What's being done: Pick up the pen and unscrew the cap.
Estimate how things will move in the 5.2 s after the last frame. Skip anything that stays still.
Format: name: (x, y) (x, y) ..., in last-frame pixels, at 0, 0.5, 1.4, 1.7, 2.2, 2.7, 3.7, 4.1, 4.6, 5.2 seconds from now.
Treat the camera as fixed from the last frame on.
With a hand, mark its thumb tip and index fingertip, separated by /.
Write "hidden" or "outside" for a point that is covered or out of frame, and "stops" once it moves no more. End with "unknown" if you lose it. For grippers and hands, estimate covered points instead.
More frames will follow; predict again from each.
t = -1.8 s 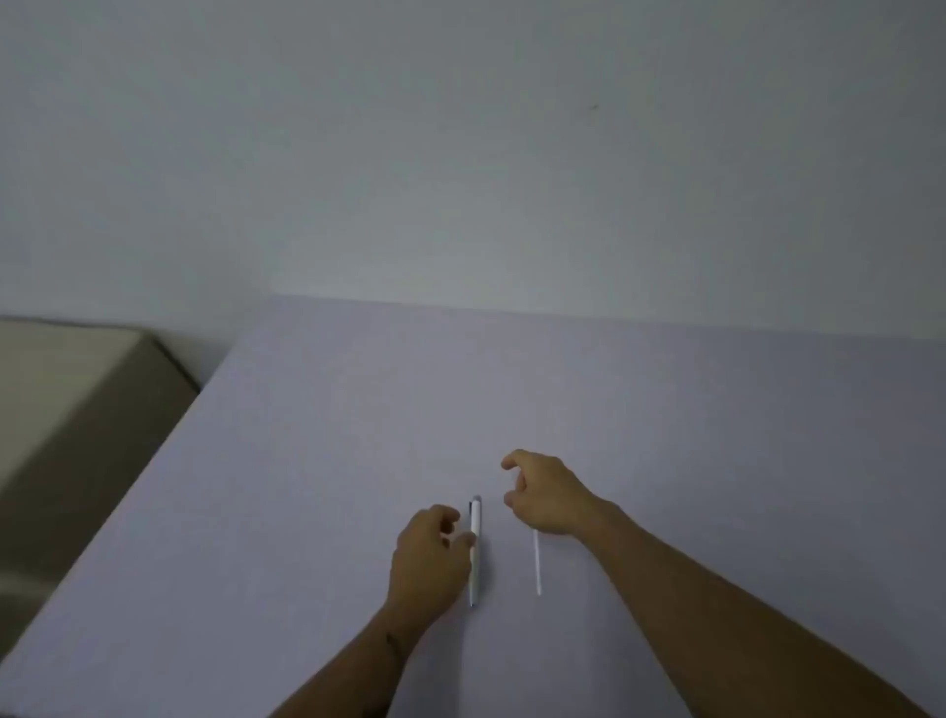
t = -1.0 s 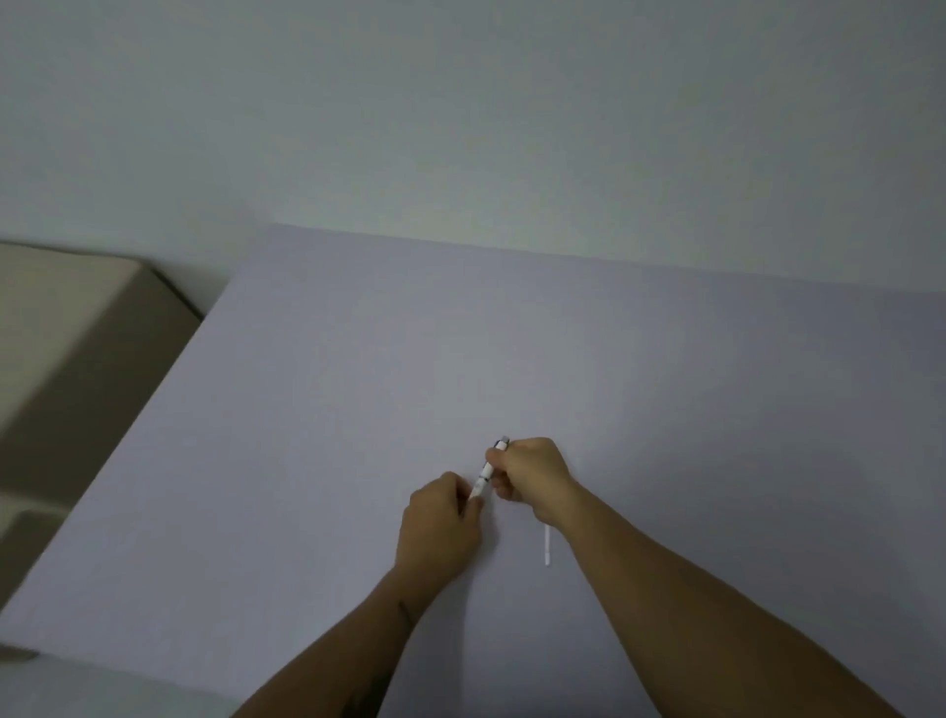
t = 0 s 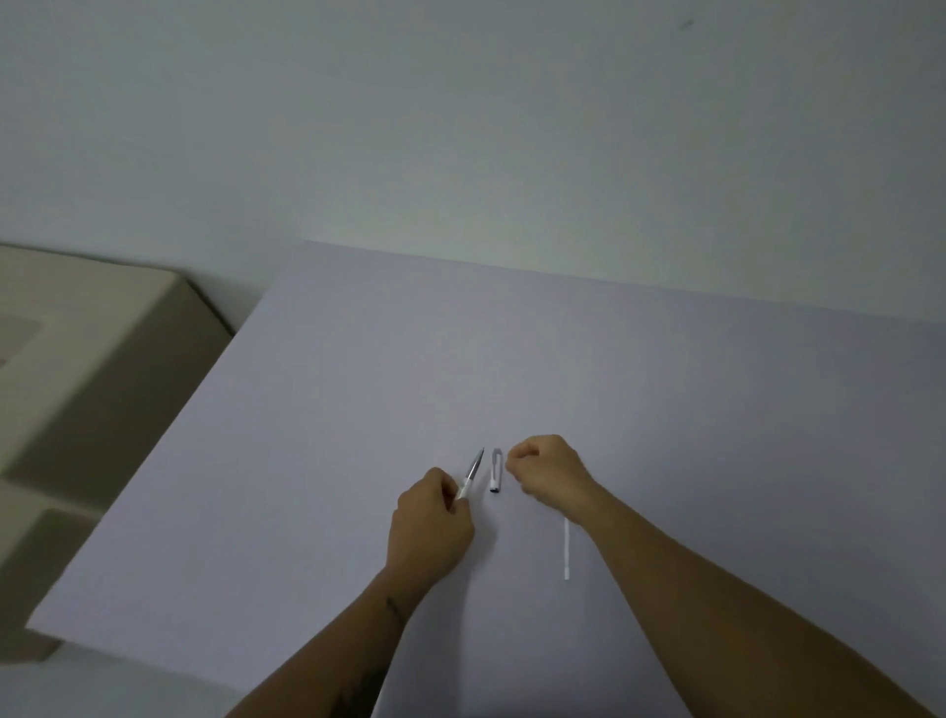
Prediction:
white pen barrel: (463, 491) (511, 475) (526, 480) (523, 475) (522, 479) (519, 487) (517, 484) (521, 486) (518, 488) (510, 490)
silver pen tip section: (475, 465) (545, 464) (558, 465) (555, 460) (556, 469) (550, 479) (548, 476) (552, 479) (550, 478) (542, 479)
left hand: (457, 502)/(455, 504) (497, 479)/(508, 484) (516, 480)/(524, 489) (511, 474)/(519, 483) (511, 480)/(519, 487) (506, 492)/(513, 499) (508, 487)/(513, 494) (512, 489)/(516, 496) (510, 490)/(514, 498) (505, 492)/(508, 497)
right hand: (515, 465)/(511, 470) (526, 452)/(522, 461) (533, 442)/(526, 450) (525, 439)/(516, 445) (528, 443)/(520, 453) (526, 452)/(518, 461) (529, 451)/(517, 460) (533, 447)/(521, 459) (534, 453)/(517, 456) (523, 457)/(514, 450)

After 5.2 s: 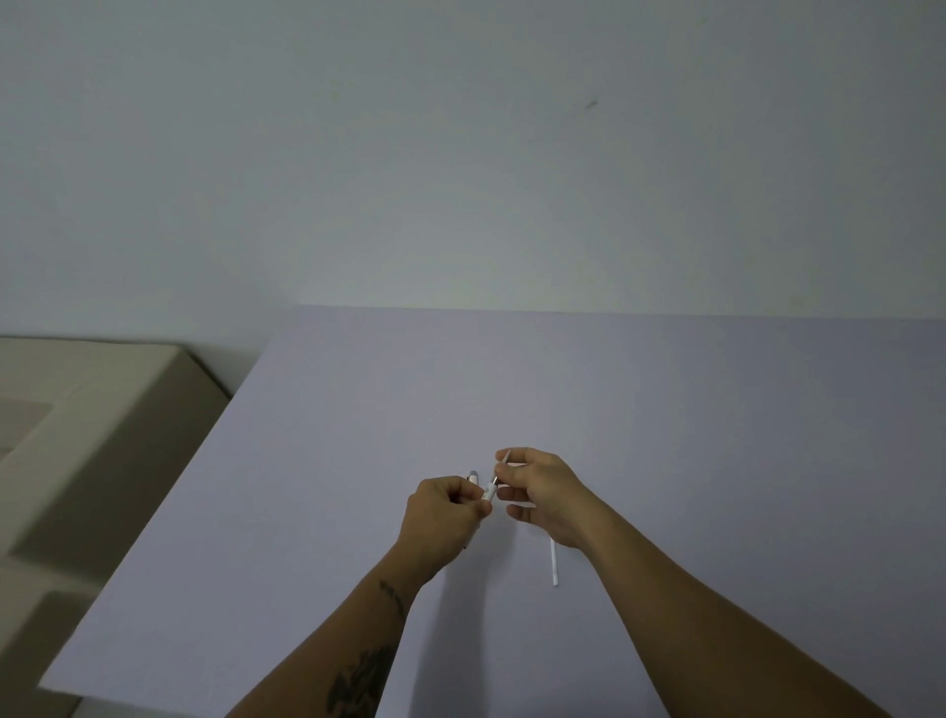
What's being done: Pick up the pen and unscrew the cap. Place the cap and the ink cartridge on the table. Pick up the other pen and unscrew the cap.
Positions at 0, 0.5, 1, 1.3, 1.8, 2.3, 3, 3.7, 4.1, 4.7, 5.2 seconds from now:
white pen barrel: (488, 496) (484, 499) (474, 496) (463, 498) (434, 500) (446, 503) (492, 514) (490, 525) (480, 520) (485, 498) (479, 475)
silver pen tip section: (501, 468) (489, 471) (472, 458) (469, 412) (439, 428) (456, 428) (489, 427) stops
clear refill with dark ink: hidden hidden hidden (466, 468) (424, 458) (429, 460) (564, 512) (558, 495) stops
white ink refill: (553, 557) (553, 557) (553, 557) (553, 557) (553, 557) (553, 557) (553, 557) (545, 531) (511, 468) (494, 466) (490, 442)
left hand: (485, 501)/(488, 505) (479, 503)/(483, 507) (467, 504)/(474, 506) (450, 507)/(461, 512) (427, 508)/(432, 515) (442, 510)/(445, 514) (485, 520)/(488, 528) (481, 532)/(486, 537) (475, 527)/(479, 526) (479, 504)/(483, 506) (473, 483)/(478, 483)
right hand: (498, 467)/(491, 462) (498, 472)/(484, 474) (496, 467)/(480, 465) (504, 425)/(493, 425) (495, 481)/(494, 475) (491, 491)/(479, 485) (575, 506)/(580, 515) (548, 537)/(553, 535) (523, 473)/(519, 487) (500, 461)/(500, 469) (547, 444)/(545, 431)

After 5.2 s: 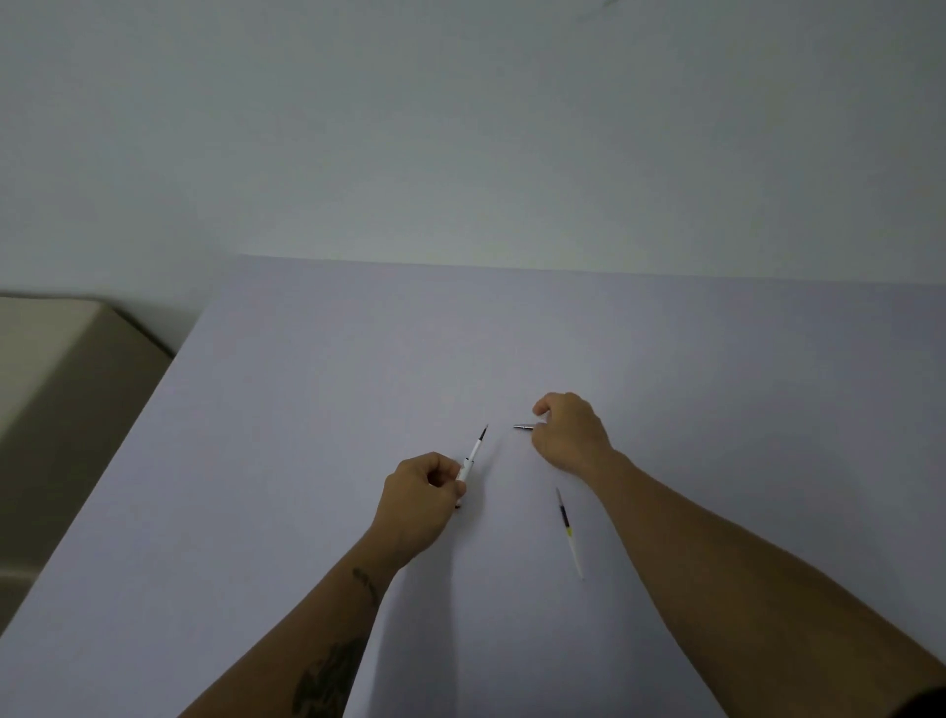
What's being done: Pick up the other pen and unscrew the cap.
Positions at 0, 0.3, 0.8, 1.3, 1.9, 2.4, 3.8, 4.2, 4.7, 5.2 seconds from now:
white pen barrel: (463, 475) (449, 480) (439, 481) (449, 500) (413, 493) (389, 493) (390, 501) (389, 503) (384, 507) (376, 506)
silver pen tip section: (526, 428) (522, 431) (480, 409) (473, 458) (459, 432) (411, 465) (410, 466) (408, 468) stops
white ink refill: (477, 444) (461, 446) (451, 458) (461, 489) (397, 495) hidden hidden hidden hidden hidden
left hand: (456, 483)/(462, 485) (443, 489)/(447, 490) (433, 491)/(438, 495) (445, 509)/(454, 513) (407, 500)/(412, 502) (386, 499)/(389, 503) (390, 502)/(393, 505) (388, 508)/(393, 510) (383, 511)/(386, 514) (377, 510)/(380, 513)
right hand: (539, 431)/(536, 414) (534, 435)/(533, 426) (482, 408)/(477, 407) (475, 462)/(468, 466) (468, 435)/(455, 434) (411, 471)/(405, 469) (419, 453)/(396, 453) (396, 457)/(406, 477) (400, 464)/(395, 481) (404, 467)/(386, 470)

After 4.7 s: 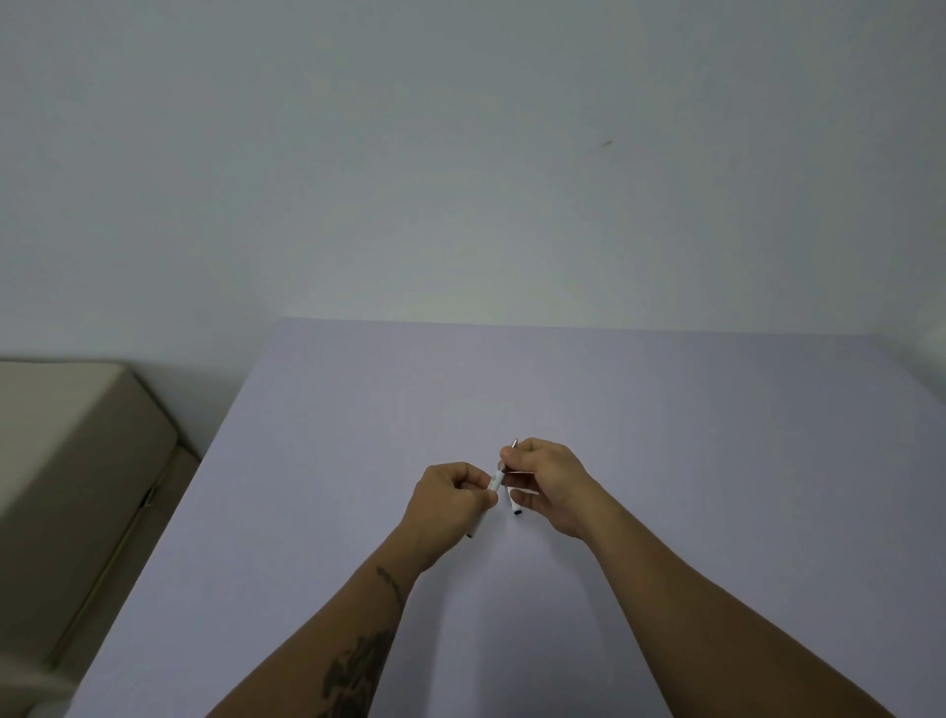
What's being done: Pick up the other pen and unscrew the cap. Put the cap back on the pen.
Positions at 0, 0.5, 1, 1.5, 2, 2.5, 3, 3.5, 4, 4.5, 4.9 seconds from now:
white pen barrel: (492, 487) (485, 488) (491, 481) (492, 481) (497, 480) (495, 475) (492, 475) (492, 479) (488, 482) (468, 494) (464, 510)
white pen cap with clip: (514, 499) (514, 499) (514, 499) (514, 499) (514, 499) (514, 499) (514, 499) (514, 499) (514, 499) (509, 483) (502, 457)
silver pen tip section: (507, 457) (503, 457) (507, 452) (507, 454) (515, 457) (511, 453) (511, 451) (509, 453) (508, 462) (478, 470) (478, 480)
left hand: (491, 491)/(496, 493) (486, 492)/(490, 492) (489, 486)/(493, 486) (492, 487)/(496, 487) (495, 485)/(500, 487) (493, 480)/(497, 480) (490, 479)/(494, 480) (489, 486)/(492, 486) (484, 486)/(488, 487) (460, 502)/(470, 505) (457, 526)/(471, 517)
right hand: (500, 453)/(501, 464) (503, 456)/(490, 459) (508, 454)/(490, 448) (500, 449)/(495, 456) (500, 446)/(516, 462) (500, 440)/(516, 456) (506, 447)/(502, 455) (510, 453)/(494, 450) (508, 457)/(504, 461) (507, 485)/(519, 480) (503, 457)/(497, 457)

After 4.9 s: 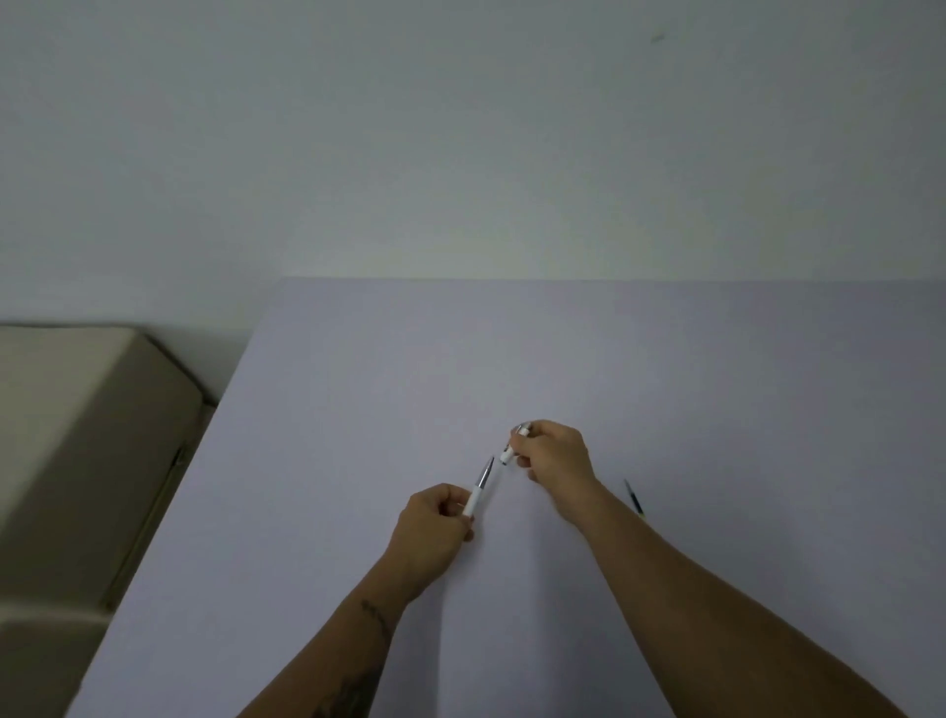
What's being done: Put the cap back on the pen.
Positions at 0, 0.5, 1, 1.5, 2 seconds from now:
white pen barrel: (470, 506) (476, 517) (500, 517) (562, 517) (568, 546)
white pen cap with clip: (514, 446) (516, 452) (525, 473) (561, 454) (554, 484)
left hand: (462, 524)/(477, 514) (468, 539)/(483, 526) (495, 533)/(503, 521) (487, 526)/(478, 489) (490, 547)/(463, 479)
right hand: (516, 445)/(509, 447) (520, 450)/(509, 453) (521, 477)/(514, 483) (566, 474)/(558, 480) (561, 507)/(564, 497)

